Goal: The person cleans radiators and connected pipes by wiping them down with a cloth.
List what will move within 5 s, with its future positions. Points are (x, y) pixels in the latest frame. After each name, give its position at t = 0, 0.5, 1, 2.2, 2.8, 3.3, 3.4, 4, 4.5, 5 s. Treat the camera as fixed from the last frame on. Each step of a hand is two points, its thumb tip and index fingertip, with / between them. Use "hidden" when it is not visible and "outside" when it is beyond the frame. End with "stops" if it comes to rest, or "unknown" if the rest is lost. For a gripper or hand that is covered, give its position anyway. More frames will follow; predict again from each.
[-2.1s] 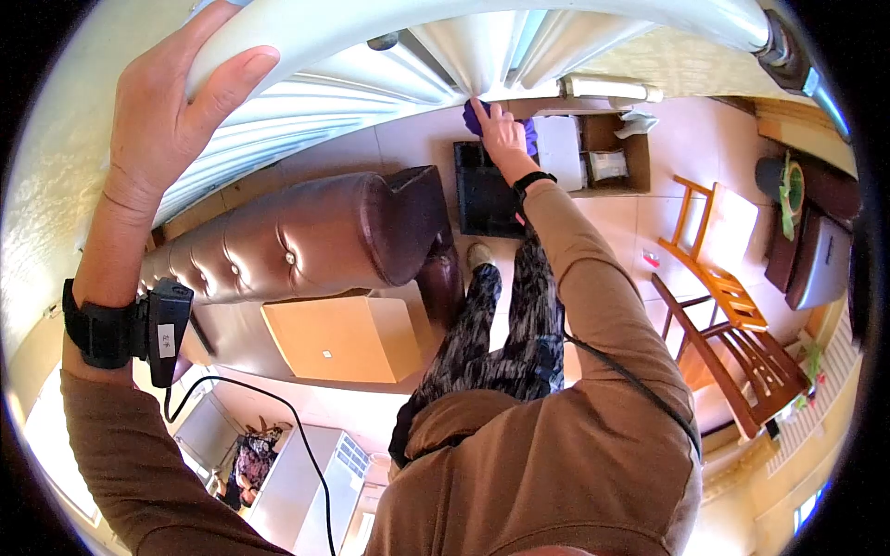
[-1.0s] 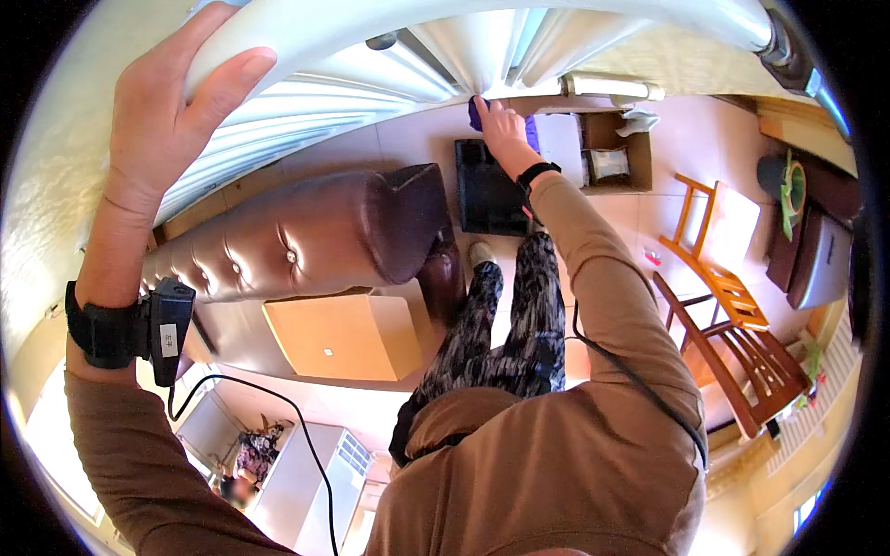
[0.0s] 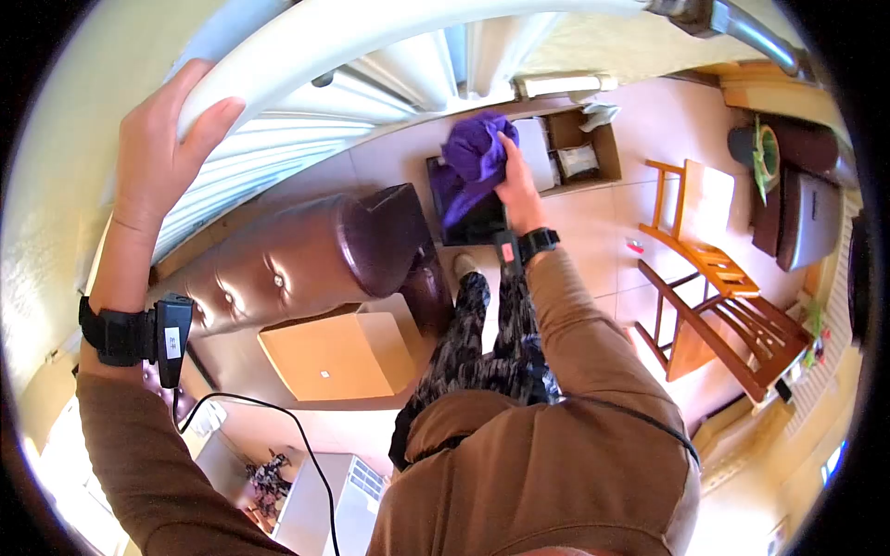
purple cleaning cloth: (474, 157) (544, 53) (446, 114) (445, 105) (460, 176) (468, 133) (466, 137) (384, 151) (291, 167) (383, 142)
left hand: (238, 100)/(215, 73) (241, 100)/(215, 75) (243, 98)/(216, 75) (238, 100)/(217, 70) (237, 98)/(215, 67) (235, 99)/(214, 65) (235, 99)/(214, 66) (240, 108)/(210, 82) (206, 90)/(192, 102) (211, 91)/(182, 120)
right hand: (499, 134)/(487, 129) (458, 82)/(576, 33) (494, 90)/(485, 105) (477, 92)/(461, 102) (479, 146)/(459, 147) (469, 141)/(478, 114) (464, 135)/(468, 118) (398, 121)/(376, 121) (344, 104)/(299, 95) (397, 147)/(404, 123)

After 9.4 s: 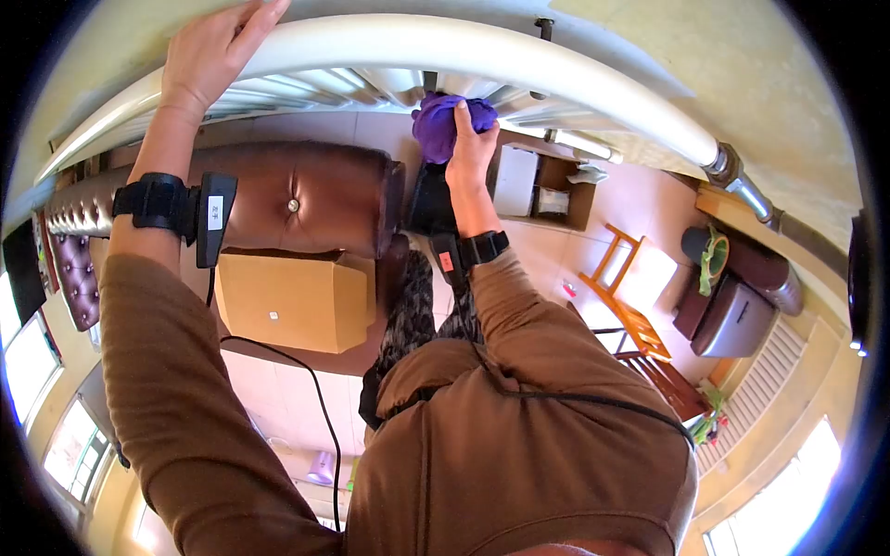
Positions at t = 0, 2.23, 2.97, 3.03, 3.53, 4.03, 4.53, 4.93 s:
purple cleaning cloth: (448, 125) (474, 213) (432, 211) (426, 188) (466, 141) (475, 122) (471, 123) (477, 121)
left hand: (274, 10)/(263, 20) (287, 113)/(269, 88) (417, 207)/(429, 193) (411, 185)/(421, 171) (469, 138)/(470, 130) (469, 108)/(464, 106) stops
right hand: (465, 101)/(482, 105) (505, 216)/(494, 187) (379, 109)/(318, 67) (382, 97)/(325, 53) (406, 65)/(393, 0) (400, 73)/(381, 11) (401, 75)/(377, 17) (404, 72)/(383, 12)

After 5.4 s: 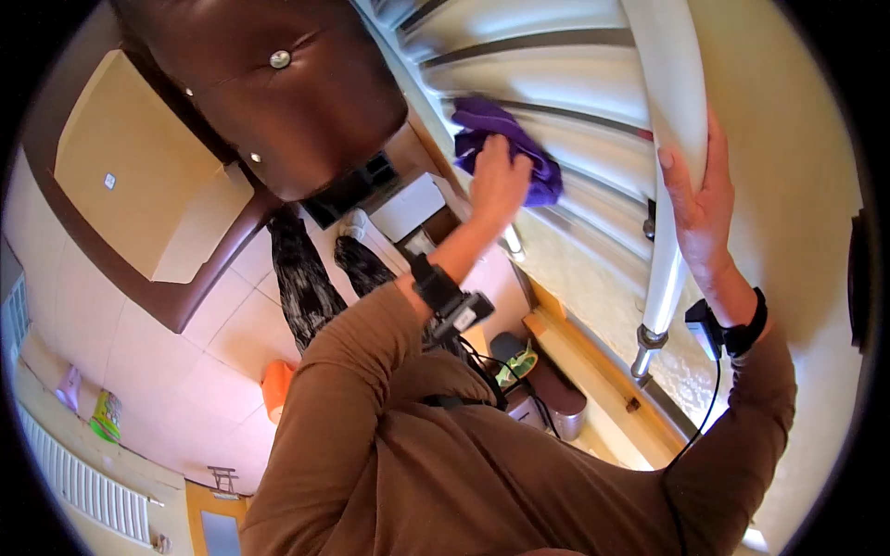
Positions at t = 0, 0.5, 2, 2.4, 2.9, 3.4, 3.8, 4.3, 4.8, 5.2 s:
purple cleaning cloth: (506, 150) (443, 91) outside outside outside outside (498, 28) (393, 33) (455, 54) (458, 88)
left hand: (520, 154)/(507, 136) (451, 69)/(449, 75) outside outside outside outside (568, 69)/(551, 33) (402, 14)/(403, 30) (486, 39)/(481, 42) (481, 69)/(480, 77)

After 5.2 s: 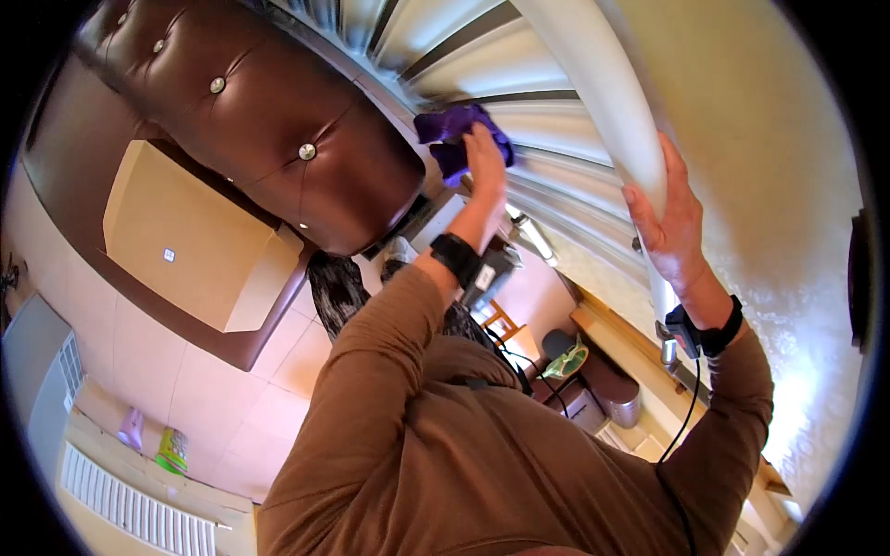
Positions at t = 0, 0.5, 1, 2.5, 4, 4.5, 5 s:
purple cleaning cloth: (462, 139) (433, 137) (513, 170) (519, 234) (433, 158) (399, 110) (403, 117)
left hand: (477, 122)/(480, 123) (431, 122)/(442, 123) (538, 160)/(547, 155) (501, 207)/(520, 208) (428, 168)/(425, 149) (423, 160)/(425, 146) (424, 157)/(426, 146)
right hand: (628, 187)/(656, 132) (630, 189)/(652, 137) (627, 186)/(657, 133) (644, 200)/(683, 145) (445, 155)/(447, 147) (400, 107)/(407, 98) (421, 115)/(415, 108)

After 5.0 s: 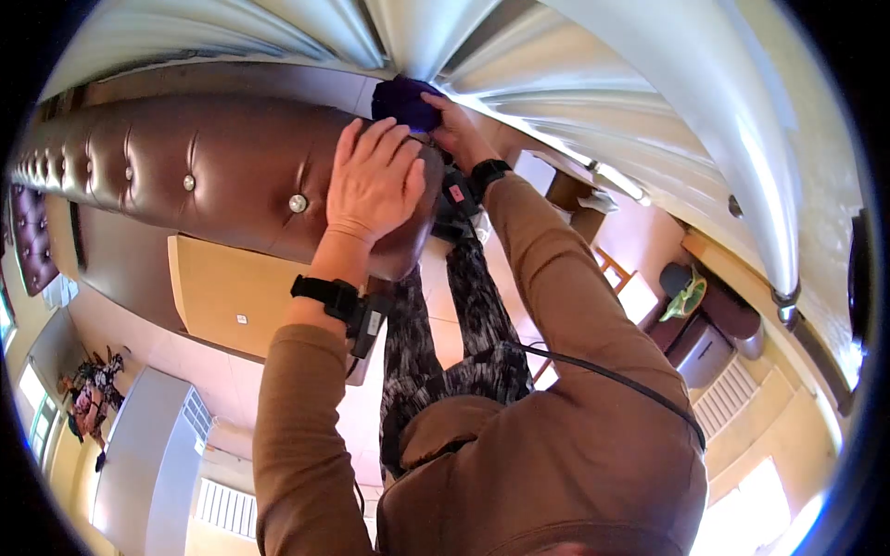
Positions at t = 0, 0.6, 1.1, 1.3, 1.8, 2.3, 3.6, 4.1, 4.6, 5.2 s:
purple cleaning cloth: (406, 104) (551, 164) (489, 153) (613, 259) (758, 344) (134, 84) hidden hidden (769, 329) (708, 353)
left hand: (415, 159)/(415, 143) (416, 158)/(416, 141) (415, 160)/(413, 143) (413, 163)/(409, 149) (415, 187)/(395, 152) (402, 197)/(391, 164) (379, 194)/(373, 170) (387, 195)/(386, 165) (559, 290)/(601, 258) (674, 371)/(687, 321)
right hand: (424, 94)/(415, 89) (563, 170)/(569, 161) (543, 167)/(544, 154) (646, 281)/(664, 250) (789, 324)/(822, 326) unknown

